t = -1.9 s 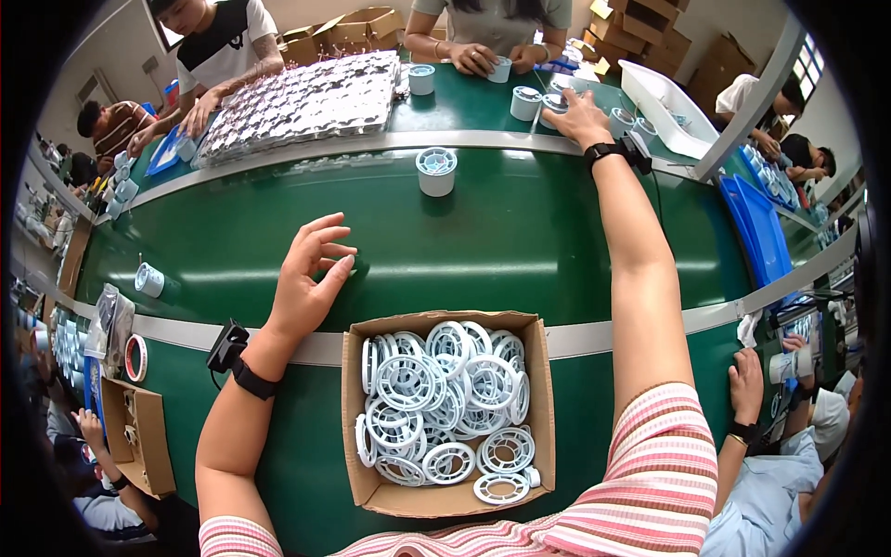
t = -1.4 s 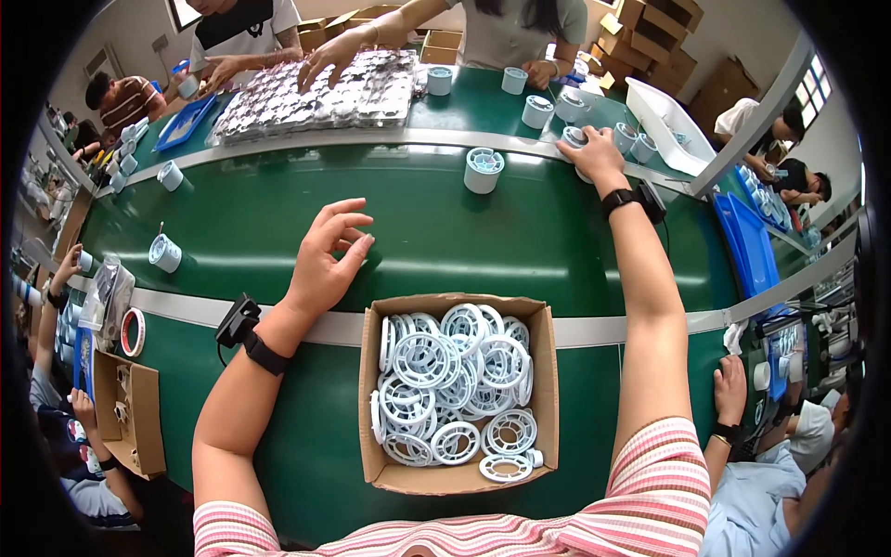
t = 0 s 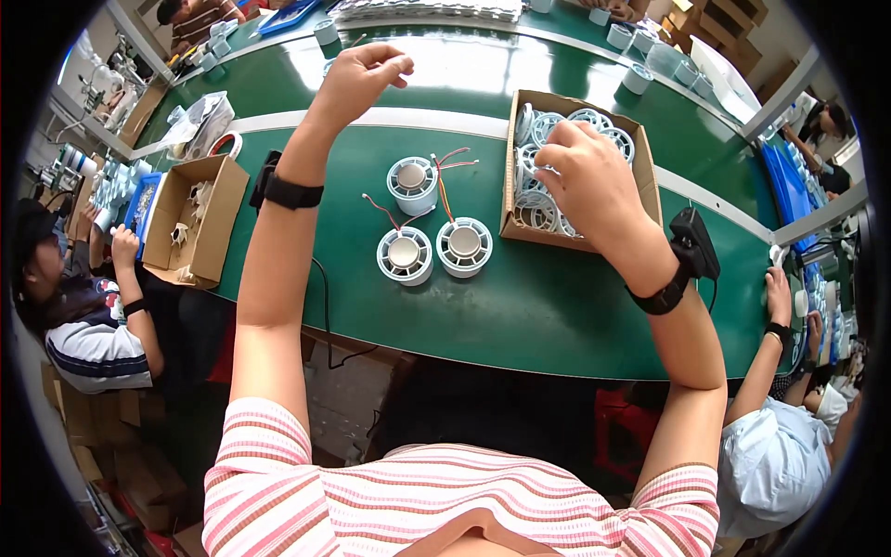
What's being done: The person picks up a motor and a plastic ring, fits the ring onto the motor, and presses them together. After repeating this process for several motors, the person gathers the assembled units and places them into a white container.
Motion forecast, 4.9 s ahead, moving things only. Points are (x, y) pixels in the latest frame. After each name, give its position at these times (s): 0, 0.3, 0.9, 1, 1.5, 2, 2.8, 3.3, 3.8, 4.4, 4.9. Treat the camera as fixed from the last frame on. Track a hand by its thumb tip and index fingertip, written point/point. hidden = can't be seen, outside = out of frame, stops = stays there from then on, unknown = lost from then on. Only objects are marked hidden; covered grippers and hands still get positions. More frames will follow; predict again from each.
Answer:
light blue wired motor: (464, 246) (464, 246) (556, 308) (555, 309) (558, 310) (558, 310) (559, 313) (610, 310) (711, 254) hidden hidden
light blue wired motor: (404, 256) (404, 256) (404, 256) (404, 256) (404, 256) (404, 256) (404, 256) (404, 256) (486, 285) (527, 293) (528, 290)
light blue spoked plastic ring: (546, 167) (577, 174) (594, 309) (597, 304) (565, 311) (556, 315) (558, 316) (616, 310) (714, 254) hidden hidden
left hand: (407, 75)/(408, 72) (445, 271)/(491, 234) (525, 349)/(566, 294) (529, 351)/(563, 289) (537, 348)/(561, 292) (532, 340)/(557, 289) (547, 334)/(561, 301) (479, 352)/(525, 294) (457, 303)/(512, 262) (524, 330)/(539, 264) (522, 322)/(544, 264)
right hand: (533, 177)/(542, 165) (561, 182)/(569, 168) (580, 336)/(595, 305) (580, 337)/(595, 302) (541, 352)/(586, 279) (538, 357)/(566, 280) (538, 357)/(565, 289) (605, 335)/(613, 290) (639, 226)/(638, 201) (612, 276)/(596, 258) (583, 335)/(608, 287)

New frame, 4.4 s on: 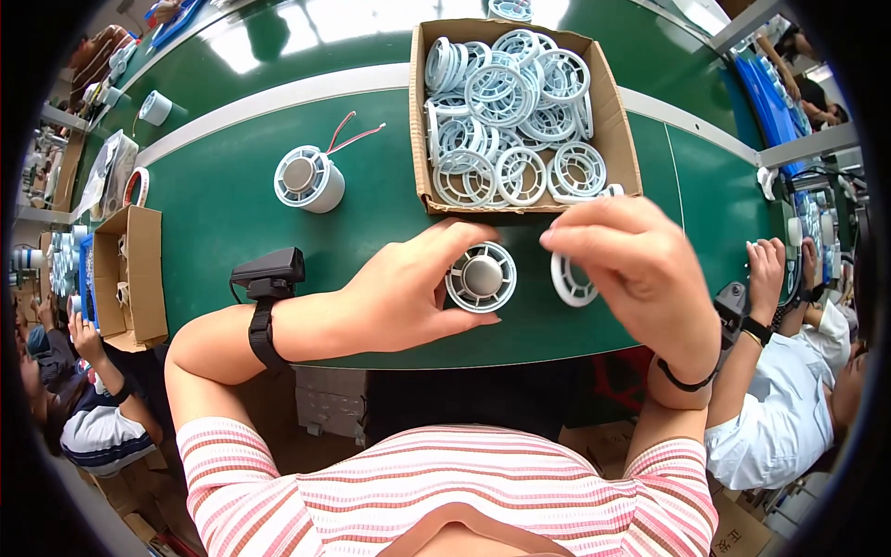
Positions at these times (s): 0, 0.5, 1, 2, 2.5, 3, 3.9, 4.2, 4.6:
light blue wired motor: (480, 276) (483, 269) (498, 288) (502, 294) (501, 294) (516, 305) (694, 231) hidden hidden
light blue wired motor: (309, 180) (309, 180) (309, 180) (309, 180) (309, 180) (309, 180) (343, 192) (427, 279) (439, 280)
light blue spoked plastic ring: (572, 276) (563, 274) (501, 288) (506, 300) (504, 300) (520, 305) (700, 230) hidden hidden
light blue spoked plastic ring: hidden hidden hidden hidden hidden hidden hidden (505, 92) (530, 88)
left hand: (486, 318)/(490, 236) (481, 309)/(497, 233) (487, 323)/(512, 259) (496, 335)/(520, 270) (492, 336)/(524, 268) (506, 342)/(536, 264) (346, 214)/(342, 163) (406, 309)/(426, 228) (424, 315)/(479, 254)
right hand: (585, 243)/(561, 226) (559, 303)/(581, 248) (501, 326)/(518, 243) (503, 331)/(511, 252) (508, 333)/(516, 261) (511, 334)/(516, 259) (672, 221)/(688, 188) (566, 88)/(556, 69) (550, 91)/(538, 75)

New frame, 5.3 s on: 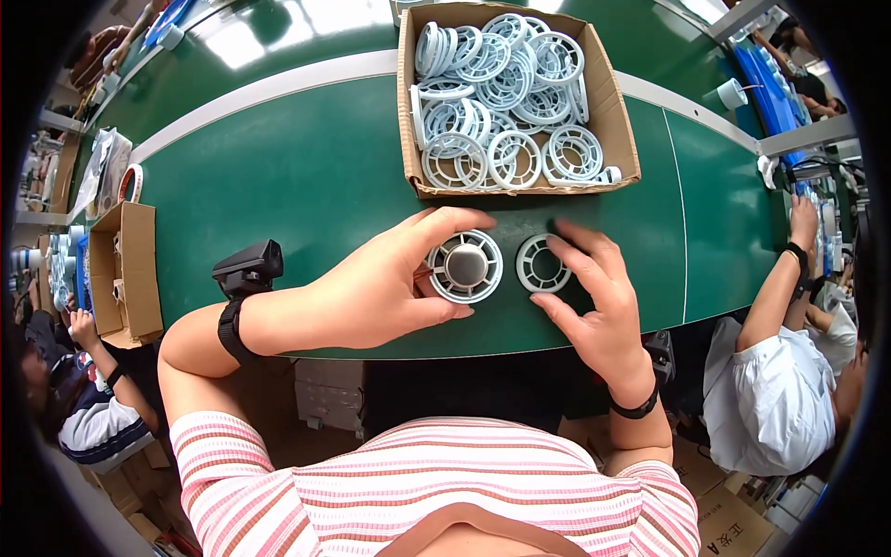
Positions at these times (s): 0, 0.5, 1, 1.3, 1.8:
light blue wired motor: (464, 266) (488, 275) (488, 286) stops
light blue spoked plastic ring: (544, 263) (491, 275) (498, 290) stops
left hand: (463, 309)/(486, 224) (476, 310)/(503, 234) (481, 324)/(509, 259) (486, 315)/(508, 265) (481, 328)/(513, 270)
right hand: (546, 293)/(552, 246) (494, 313)/(516, 213) (502, 326)/(507, 229) (504, 331)/(504, 239) (501, 335)/(506, 250)

